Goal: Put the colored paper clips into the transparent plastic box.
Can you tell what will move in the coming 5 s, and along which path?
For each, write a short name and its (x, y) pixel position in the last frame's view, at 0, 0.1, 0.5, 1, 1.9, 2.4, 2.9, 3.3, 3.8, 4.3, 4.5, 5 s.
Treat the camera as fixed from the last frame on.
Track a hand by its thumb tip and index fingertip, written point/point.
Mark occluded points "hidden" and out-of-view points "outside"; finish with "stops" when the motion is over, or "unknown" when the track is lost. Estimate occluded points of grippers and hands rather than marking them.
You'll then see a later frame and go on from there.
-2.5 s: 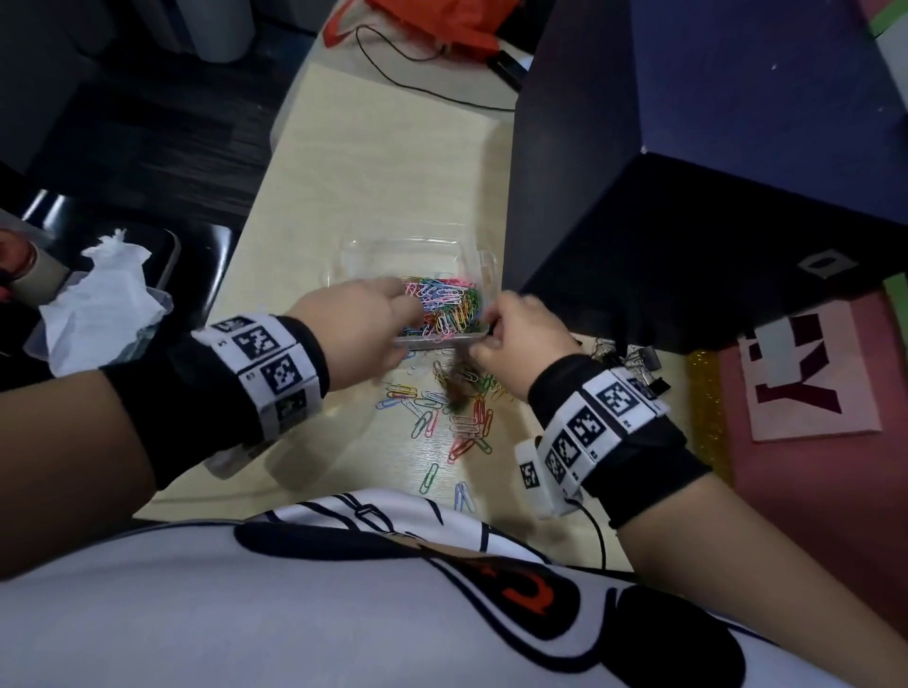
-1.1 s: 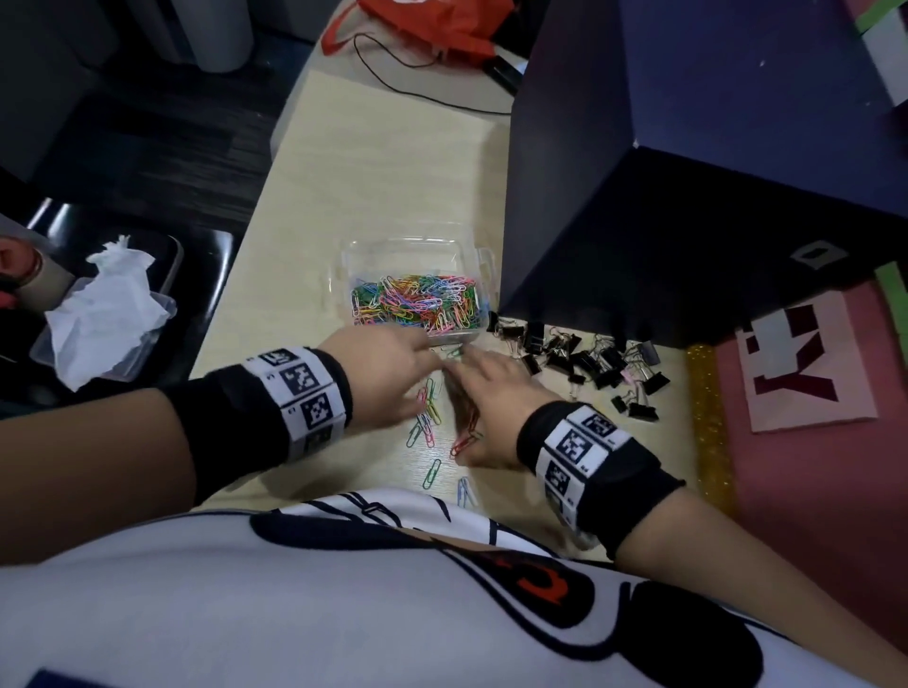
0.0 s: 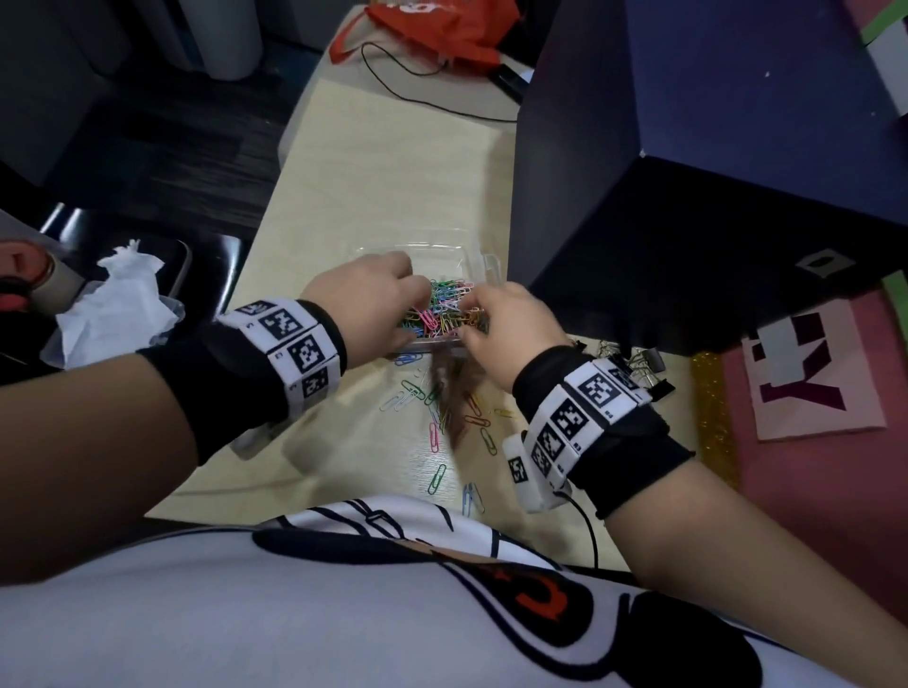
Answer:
transparent plastic box: (423, 289) (423, 289) (409, 277) (416, 292) stops
left hand: (414, 332)/(421, 299) (407, 337)/(406, 318) (411, 334)/(412, 321) (402, 374)/(411, 377) (393, 335)/(402, 327) (419, 399)/(416, 376) (417, 369)/(424, 365) (419, 276)/(420, 267) (387, 384)/(397, 382) (404, 369)/(403, 369) (430, 298)/(423, 297) (420, 414)/(430, 375)
right hand: (462, 320)/(459, 301) (467, 342)/(461, 339) (421, 433)/(429, 364) (480, 395)/(458, 388) (459, 300)/(440, 284) (493, 450)/(496, 381) (473, 392)/(464, 379) (449, 295)/(455, 274) (457, 425)/(452, 385) (457, 407)/(467, 387) (454, 329)/(460, 324) (461, 442)/(484, 390)

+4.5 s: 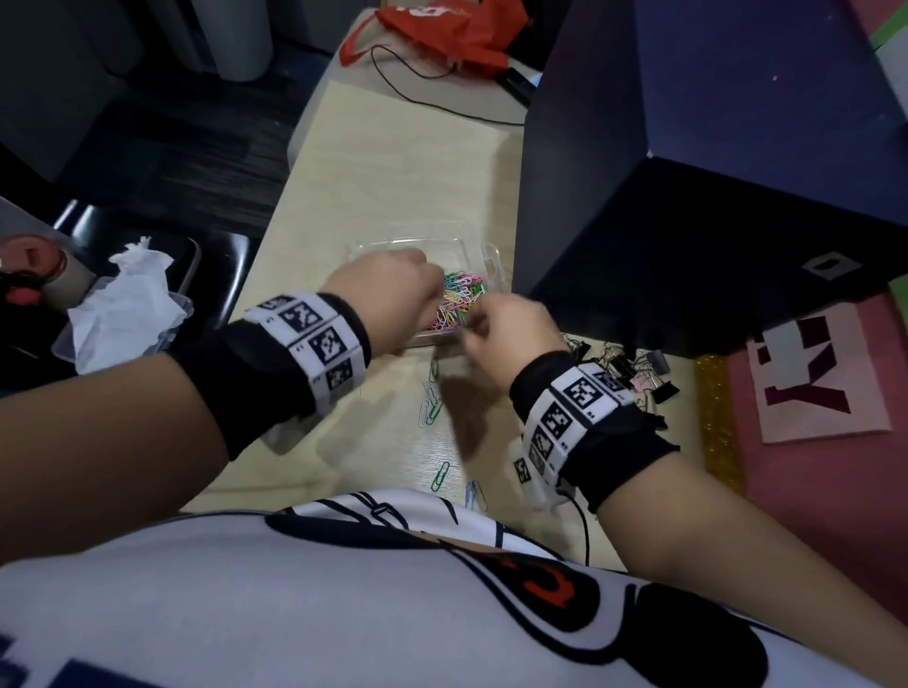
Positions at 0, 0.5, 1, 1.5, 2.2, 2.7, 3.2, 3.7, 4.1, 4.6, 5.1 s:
blue paper clip: (470, 494) (470, 494) (470, 494) (470, 494) (470, 494) (470, 494) (470, 494) (470, 494) (470, 494) (470, 494) (439, 511)
pink paper clip: hidden hidden hidden (467, 306) (473, 387) (473, 387) hidden hidden hidden hidden hidden
left hand: (437, 296)/(430, 295) (425, 411)/(435, 373) (416, 387)/(414, 378) (426, 289)/(417, 287) (417, 405)/(428, 400) (401, 393)/(409, 393) (396, 383)/(406, 381) (416, 370)/(420, 368) (426, 284)/(430, 280) (410, 406)/(406, 403) (401, 405)/(402, 399)
right hand: (459, 327)/(465, 323) (465, 440)/(488, 389) (475, 410)/(474, 417) (462, 317)/(468, 313) (452, 454)/(457, 433) (466, 469)/(452, 460) (476, 418)/(464, 392) (473, 419)/(466, 401) (464, 311)/(470, 286) (482, 436)/(486, 442) (439, 487)/(434, 486)

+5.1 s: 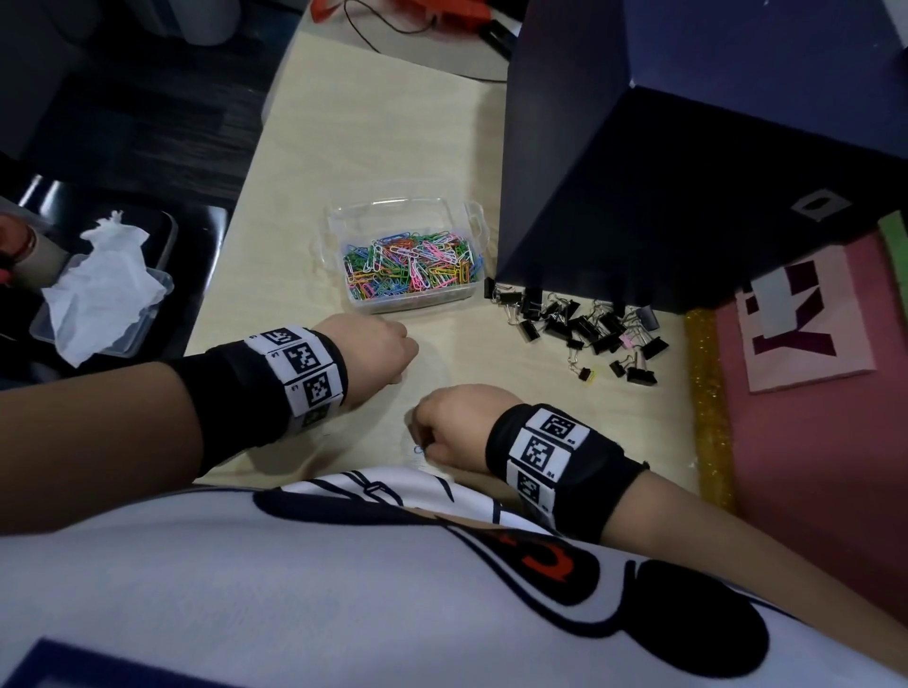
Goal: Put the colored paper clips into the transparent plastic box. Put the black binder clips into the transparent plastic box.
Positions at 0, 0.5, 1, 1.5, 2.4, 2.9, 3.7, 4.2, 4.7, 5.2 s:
transparent plastic box: (406, 254) (406, 254) (415, 273) (404, 303) (431, 306) (432, 317) (433, 323) (429, 327) (430, 324) (419, 322)
left hand: (389, 368)/(391, 362) (412, 250)/(406, 242) (414, 322)/(399, 326) (333, 249)/(368, 250) (370, 355)/(362, 329) (403, 385)/(391, 361) (395, 383)/(394, 369) (390, 377)/(389, 350) (384, 375)/(389, 249) (374, 369)/(384, 248)
right hand: (430, 446)/(425, 445) (453, 282)/(458, 283) (476, 308)/(477, 310) (455, 344)/(452, 317) (586, 381)/(591, 368) (561, 380)/(581, 363) (473, 358)/(467, 362) (468, 352)/(466, 360) (444, 368)/(436, 363) (501, 294)/(494, 293)

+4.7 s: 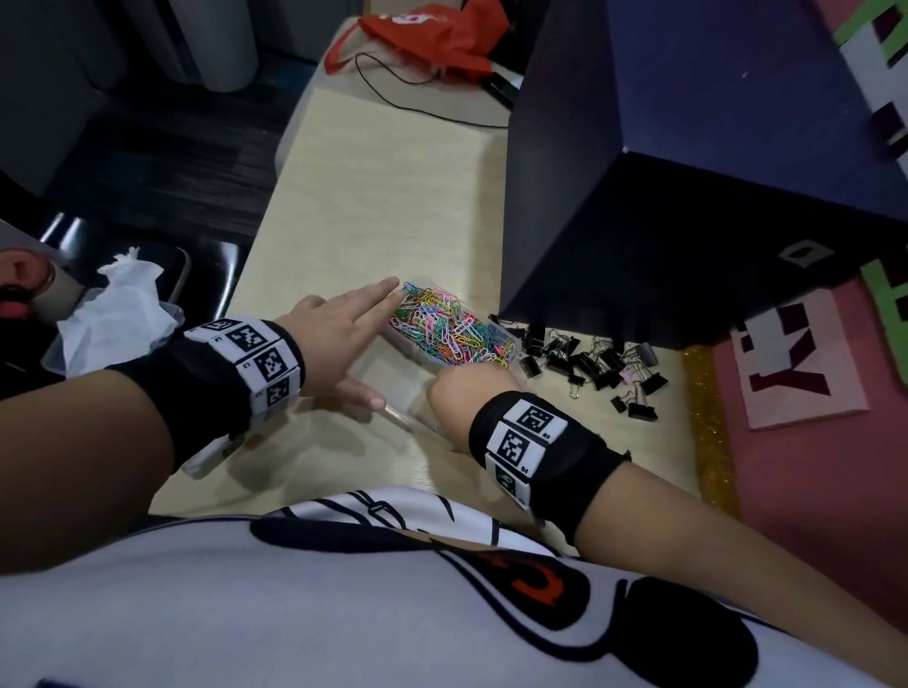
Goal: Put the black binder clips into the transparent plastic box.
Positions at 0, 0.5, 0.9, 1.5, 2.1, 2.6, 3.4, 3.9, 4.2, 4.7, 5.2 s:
transparent plastic box: (436, 362) (425, 360) (402, 343) (409, 292) (412, 284) stops
left hand: (391, 413)/(398, 290) (381, 407)/(393, 289) (356, 393)/(347, 286) (403, 343)/(344, 273) (447, 402)/(475, 374) (405, 390)/(421, 379) (409, 322)/(426, 307) (380, 387)/(415, 367) (411, 386)/(419, 365) (424, 374)/(447, 360) (418, 401)/(439, 378)
right hand: (449, 405)/(441, 400) (505, 334)/(498, 332) (521, 384)/(532, 338) (577, 360)/(619, 351) (501, 401)/(508, 366) (507, 364)/(519, 349) (474, 415)/(496, 358) (474, 406)/(486, 374) (477, 375)/(480, 358) (488, 384)/(491, 347) (503, 380)/(499, 363)

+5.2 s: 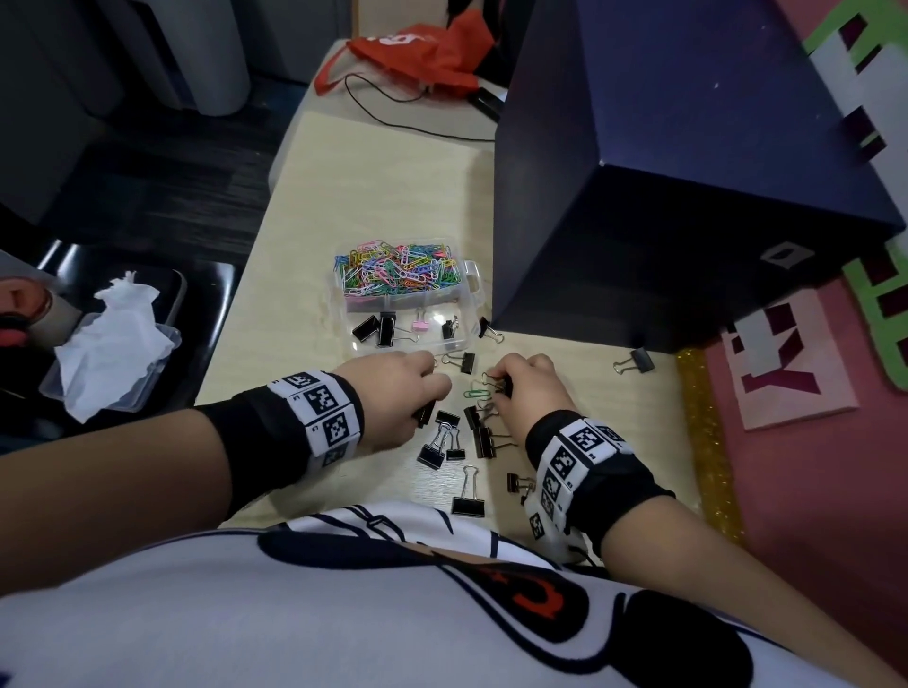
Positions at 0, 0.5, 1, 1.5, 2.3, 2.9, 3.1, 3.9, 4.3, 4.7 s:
transparent plastic box: (403, 298) (403, 298) (403, 298) (403, 298) (403, 298) (403, 298) (403, 298) (403, 316) (402, 318) (406, 312)
left hand: (413, 413)/(433, 390) (402, 337)/(420, 297) (361, 403)/(384, 384) (369, 405)/(401, 386) (401, 313)/(410, 291) (370, 398)/(393, 382) (398, 391)/(402, 380) (389, 372)/(399, 371) (388, 374)/(400, 369) (388, 361)/(398, 357)
right hand: (498, 389)/(493, 373) (487, 334)/(490, 304) (511, 410)/(505, 392) (476, 341)/(484, 332) (489, 376)/(485, 363) (468, 433)/(454, 405) (465, 432)/(456, 408) (437, 325)/(424, 291) (429, 322)/(425, 287) (470, 326)/(460, 317)

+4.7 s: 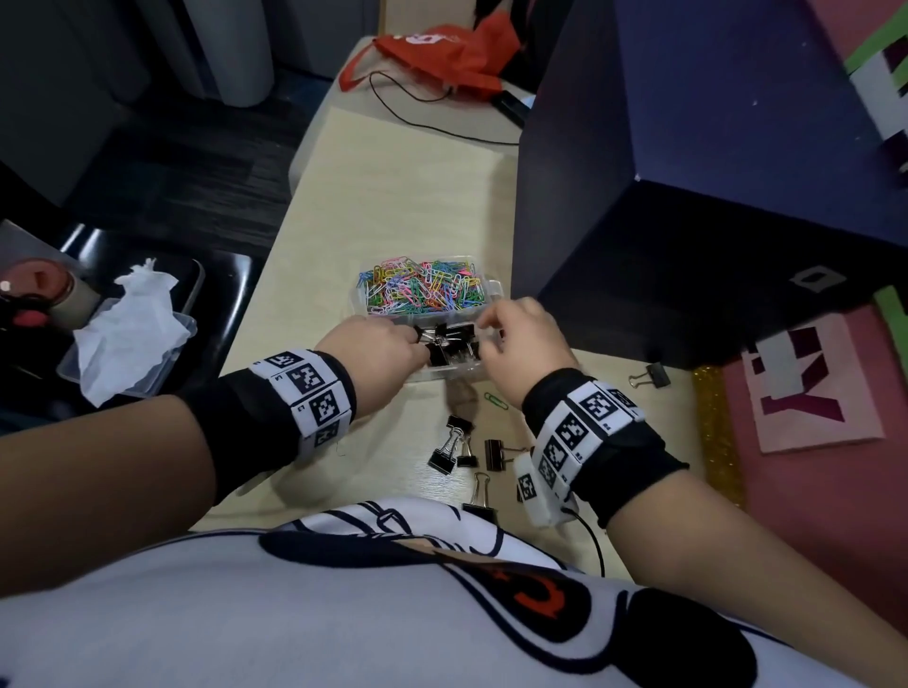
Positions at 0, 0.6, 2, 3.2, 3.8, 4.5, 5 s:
large black binder clip: (480, 508) (480, 508) (480, 508) (465, 472) (456, 470) (456, 470) (438, 448)
small black binder clip: hidden (519, 358) (529, 376) hidden hidden hidden hidden
small black binder clip: (467, 461) (467, 461) (467, 461) (446, 451) (430, 450) hidden hidden
small black binder clip: (532, 505) (532, 505) (532, 505) (532, 505) (532, 505) (497, 461) (504, 410)
left hand: (404, 364)/(414, 360) (449, 474)/(482, 443) (418, 417)/(435, 409) (421, 430)/(433, 422) (408, 429)/(415, 420) (455, 389)/(462, 363) (408, 447)/(437, 436)
right hand: (488, 334)/(479, 324) (548, 392)/(525, 347) (522, 375)/(522, 367) (480, 472)/(473, 434) (475, 377)/(498, 344) (491, 459)/(482, 432) (512, 434)/(504, 418)

